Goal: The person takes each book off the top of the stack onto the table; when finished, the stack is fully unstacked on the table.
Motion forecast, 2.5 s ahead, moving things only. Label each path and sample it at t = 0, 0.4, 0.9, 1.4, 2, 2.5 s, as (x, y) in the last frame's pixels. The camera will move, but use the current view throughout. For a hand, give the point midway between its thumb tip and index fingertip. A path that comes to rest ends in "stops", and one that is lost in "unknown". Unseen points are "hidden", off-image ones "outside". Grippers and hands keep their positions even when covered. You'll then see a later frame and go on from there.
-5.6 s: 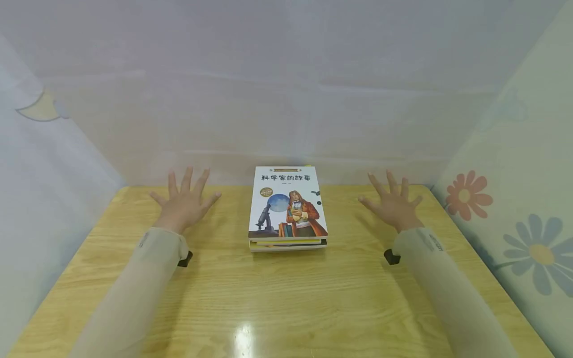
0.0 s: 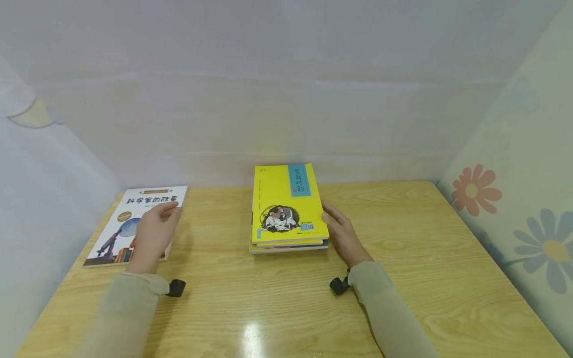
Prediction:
yellow book with blue title strip: (287, 202) (287, 202) (287, 202) (289, 201) (288, 199) (265, 192)
left hand: (171, 205) (224, 200) (245, 206) (244, 204) (249, 204) (223, 197)

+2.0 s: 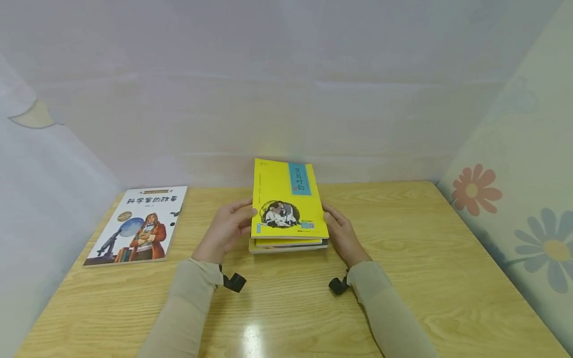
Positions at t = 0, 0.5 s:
yellow book with blue title strip: (287, 199) (265, 191)
left hand: (249, 203) (223, 196)

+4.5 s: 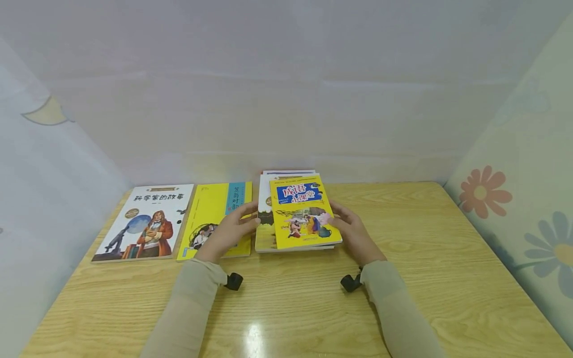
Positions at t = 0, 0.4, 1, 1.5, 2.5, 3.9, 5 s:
small yellow cartoon book: (303, 212) (306, 212) (336, 189) (360, 199) (346, 208) (341, 204) (341, 204)
white book with dark sunset cover: (266, 211) (266, 211) (266, 211) (266, 211) (266, 211) (291, 209) (302, 212)
right hand: (319, 209) (322, 211) (354, 193) (378, 200) (362, 209) (313, 216) (328, 211)

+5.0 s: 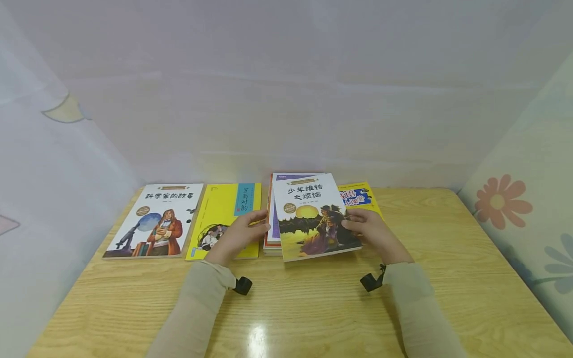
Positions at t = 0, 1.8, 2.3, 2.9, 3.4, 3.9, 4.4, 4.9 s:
white book with dark sunset cover: (313, 216) (419, 210) (415, 215) stops
purple book: (276, 217) (276, 217) (276, 217) (276, 217) (276, 217) (276, 217) (295, 208) (292, 212)
right hand: (337, 215) (445, 211) (430, 212) (424, 202) (353, 208) (324, 216) stops

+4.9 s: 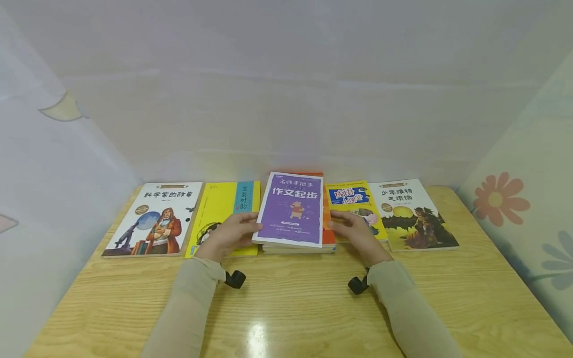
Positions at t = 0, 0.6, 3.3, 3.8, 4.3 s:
purple book: (291, 209) (293, 204) hidden hidden (104, 317)

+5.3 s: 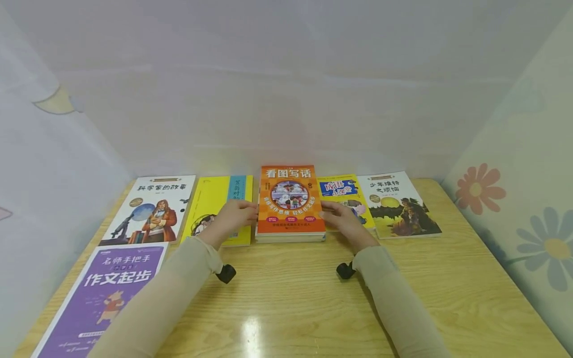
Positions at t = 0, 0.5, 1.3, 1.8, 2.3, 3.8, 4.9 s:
orange book: (290, 199) (291, 197) (291, 197) (292, 197) (289, 194) (224, 250) (200, 310)
left hand: (250, 207) (248, 205) (256, 195) (256, 195) (252, 192) (176, 254) (145, 315)

